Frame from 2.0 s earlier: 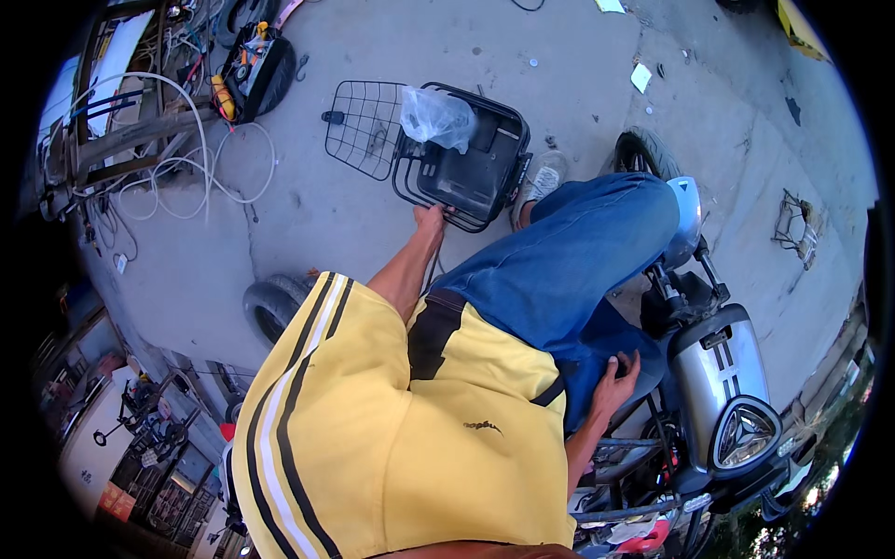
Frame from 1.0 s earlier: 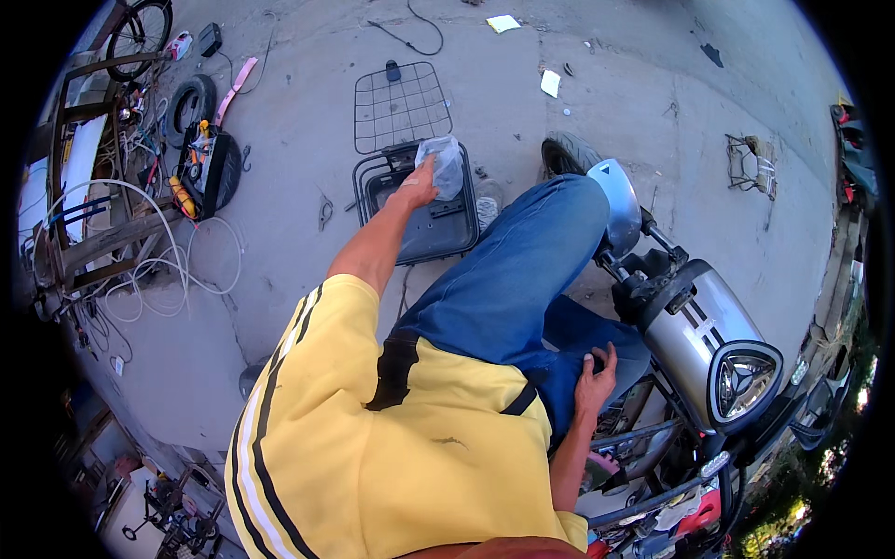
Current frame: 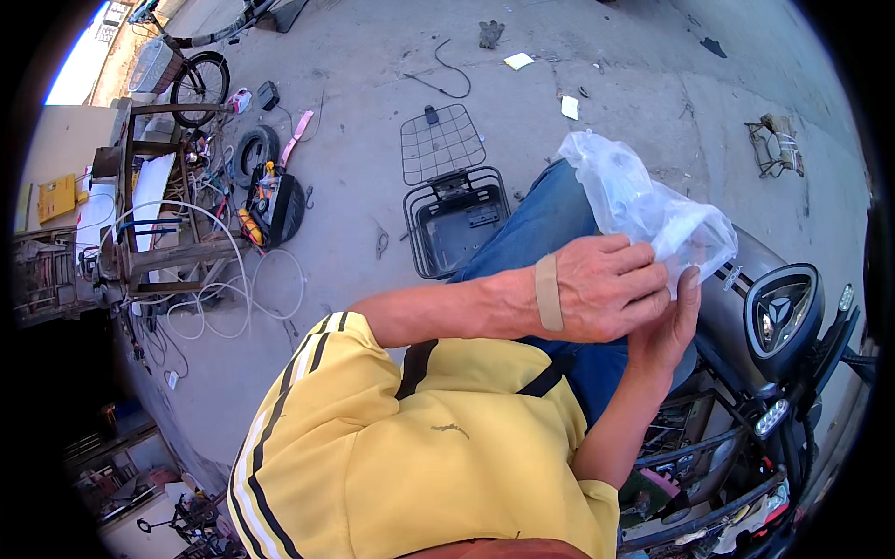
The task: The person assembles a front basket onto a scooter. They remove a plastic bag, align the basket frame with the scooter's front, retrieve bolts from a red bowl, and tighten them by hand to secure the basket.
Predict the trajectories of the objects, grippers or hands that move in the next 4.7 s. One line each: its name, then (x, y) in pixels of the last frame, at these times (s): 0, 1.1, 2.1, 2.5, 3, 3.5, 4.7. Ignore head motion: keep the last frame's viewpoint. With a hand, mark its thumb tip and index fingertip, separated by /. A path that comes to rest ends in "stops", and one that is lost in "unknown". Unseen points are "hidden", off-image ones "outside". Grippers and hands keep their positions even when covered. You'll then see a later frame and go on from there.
black wire basket with hinged lid: (457, 221) (468, 226) (388, 223) (386, 246) (358, 165) (411, 48) (496, 144)
black plastic basket liner tray: (459, 235) (473, 239) (396, 230) (399, 251) (374, 170) (424, 54) (503, 149)
translucent plastic bag: (650, 210) (643, 309) (592, 272) (572, 234) (572, 234) (572, 234) hidden
left hand: (633, 305)/(655, 294) (438, 267)/(440, 266) (378, 284)/(377, 273) (370, 300)/(368, 293) (331, 205)/(341, 202) (358, 87)/(366, 81) (406, 62)/(440, 60)
right hand: (700, 271)/(686, 234) (654, 329)/(670, 312) (603, 277)/(607, 279) (519, 316)/(526, 321) (489, 290)/(480, 295) (476, 222)/(460, 234) (574, 215)/(646, 224)

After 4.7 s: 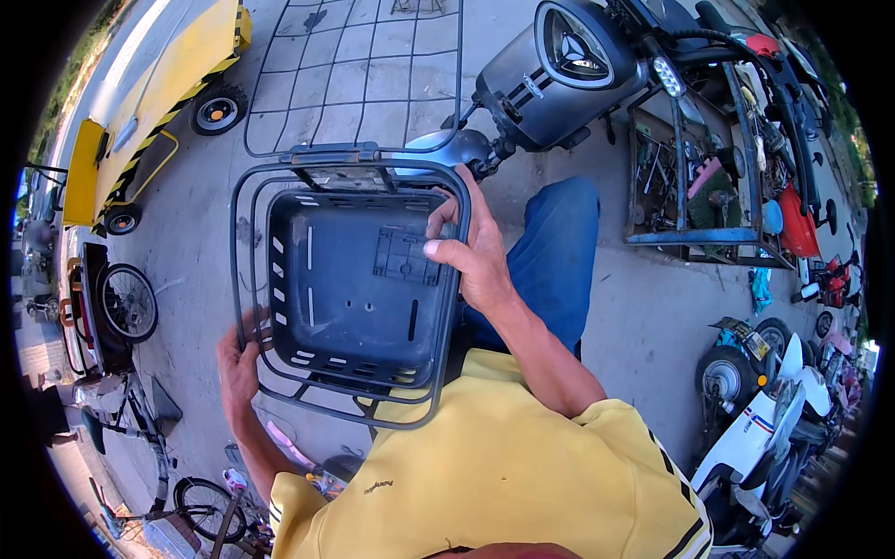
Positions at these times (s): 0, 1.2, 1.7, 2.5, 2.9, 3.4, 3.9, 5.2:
black wire basket with hinged lid: (350, 286) (365, 277) (367, 275) (367, 276) (365, 274) (372, 276) (377, 276) (383, 270)
black plastic basket liner tray: (357, 286) (368, 283) (368, 277) (367, 279) (362, 279) (373, 282) (375, 287) (374, 269)
small black plastic cover plate: (406, 256) (429, 255) (394, 292) (378, 294) (351, 283) (362, 280) (365, 284) (366, 271)
left hand: (252, 337)/(257, 306) (394, 292)/(413, 233) (363, 290)/(376, 272) (352, 287)/(362, 270) (313, 232)/(308, 204) (343, 201)/(351, 174) (351, 200)/(357, 181) (349, 173)/(349, 162)
right hand: (433, 245)/(458, 168) (455, 245)/(460, 179) (460, 243)/(469, 179) (459, 246)/(463, 179) (460, 249)/(463, 178) (463, 251)/(470, 176) (471, 249)/(474, 179) (477, 235)/(471, 213)

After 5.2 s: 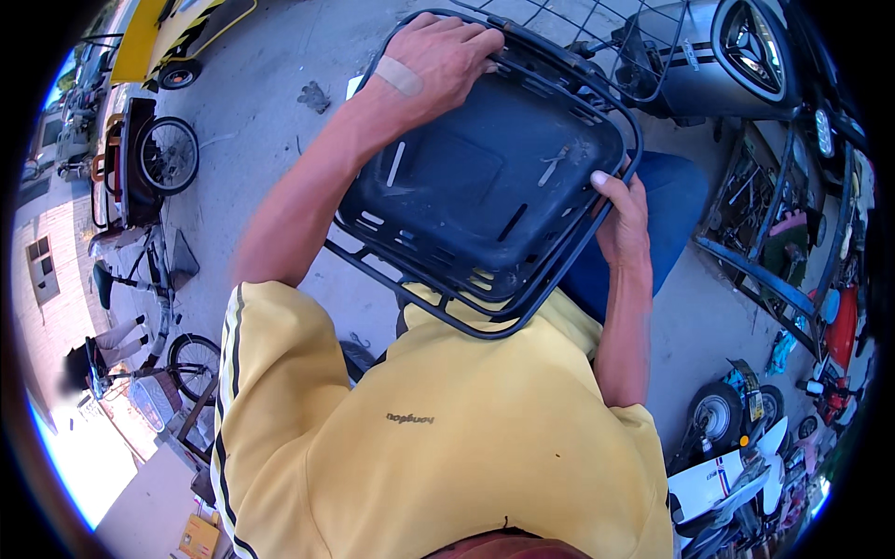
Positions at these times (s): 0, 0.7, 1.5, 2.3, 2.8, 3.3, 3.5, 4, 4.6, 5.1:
black wire basket with hinged lid: (482, 175) (474, 200) (478, 178) (485, 176) (529, 173) (536, 170) (480, 176) (466, 154) (500, 89) (529, 48)
black plastic basket liner tray: (478, 170) (451, 39) (314, 145) (381, 199) (392, 199) (378, 204) (397, 194) stops
small black plastic cover plate: (464, 169) (461, 89) (345, 125) (370, 158) (383, 175) (373, 181) (339, 183) hidden hidden hidden
left hand: (485, 59)/(489, 48) outside (263, 176)/(259, 177) (380, 237)/(376, 241) (391, 236)/(384, 241) (395, 222)/(387, 226) (361, 222)/(381, 205) (318, 235)/(308, 162) (370, 87)/(383, 55) (432, 23)/(450, 13)
right hand: (598, 176)/(594, 150) (598, 165)/(594, 139) (604, 187)/(606, 145) (607, 196)/(615, 150) (622, 189)/(625, 149) (633, 196)/(636, 154) (615, 205)/(626, 155) (664, 245)/(724, 164) (769, 179)/(763, 131) (799, 134)/(777, 108)

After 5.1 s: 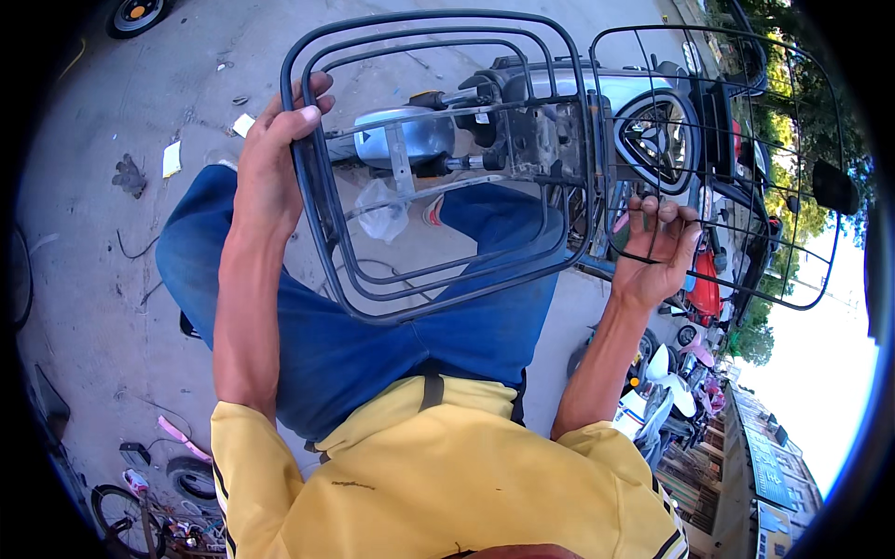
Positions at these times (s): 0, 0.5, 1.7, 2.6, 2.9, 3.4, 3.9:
black wire basket with hinged lid: (445, 161) (429, 154) (411, 173) (198, 156) (220, 161) (225, 169) (219, 164)
left hand: (309, 111)/(322, 84) (321, 134)/(330, 90) (326, 126)/(341, 92) (141, 163)/(149, 152) (172, 169)/(175, 164) (179, 181)/(169, 179) (206, 152)/(194, 127)
right hand: (699, 233)/(683, 211) (679, 218)/(665, 207) (671, 204)/(651, 190) (339, 106)/(348, 70) (294, 146)/(301, 122) (316, 152)/(321, 138) (321, 144)/(330, 149)

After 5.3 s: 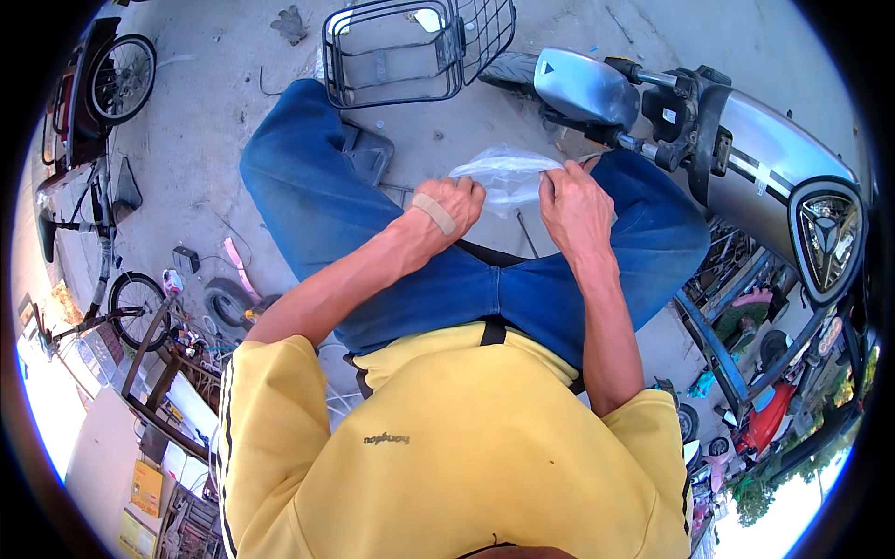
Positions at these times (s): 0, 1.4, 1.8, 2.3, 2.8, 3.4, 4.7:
translucent plastic bag: (506, 179) (460, 215) (463, 213) (479, 205) (542, 202) (569, 201) (520, 197)
left hand: (457, 206)/(465, 190) (513, 261)/(518, 167) (516, 241)/(522, 169) (508, 177)/(523, 163) (552, 240)/(567, 203) (508, 227)/(517, 181) (425, 215)/(441, 190)
right hand: (547, 182)/(553, 182) (552, 172)/(530, 160) (540, 182)/(517, 177) (551, 188)/(542, 179) (587, 183)/(568, 167) (536, 195)/(562, 152) (554, 168)/(546, 151)

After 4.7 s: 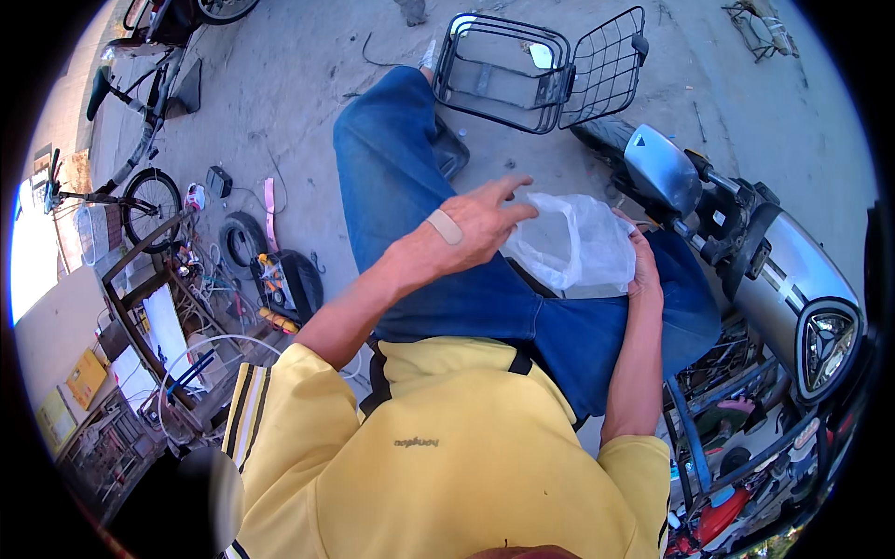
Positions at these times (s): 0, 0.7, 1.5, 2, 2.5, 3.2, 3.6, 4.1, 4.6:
black plastic basket liner tray: (449, 148) (449, 148) (449, 148) (449, 148) (449, 148) (449, 148) (449, 148) (449, 148) (419, 154)
translucent plastic bag: (573, 245) (474, 187) (445, 170) (433, 166) (440, 168) (435, 184) (416, 181) (377, 203) (351, 199)
left hand: (507, 226)/(530, 209) (383, 110)/(390, 103) (377, 119)/(385, 112) (383, 112)/(391, 106) (379, 97)/(386, 88) (445, 195)/(433, 204) (406, 203)/(396, 195) (341, 225)/(331, 234) (423, 176)/(425, 172)
right hand: (615, 229)/(612, 212) (521, 179)/(523, 168) (470, 182)/(483, 184) (441, 176)/(451, 190) (439, 183)/(442, 194) (473, 216)/(482, 222) (521, 231)/(531, 233) (588, 320)/(600, 314) (586, 323)/(598, 314)

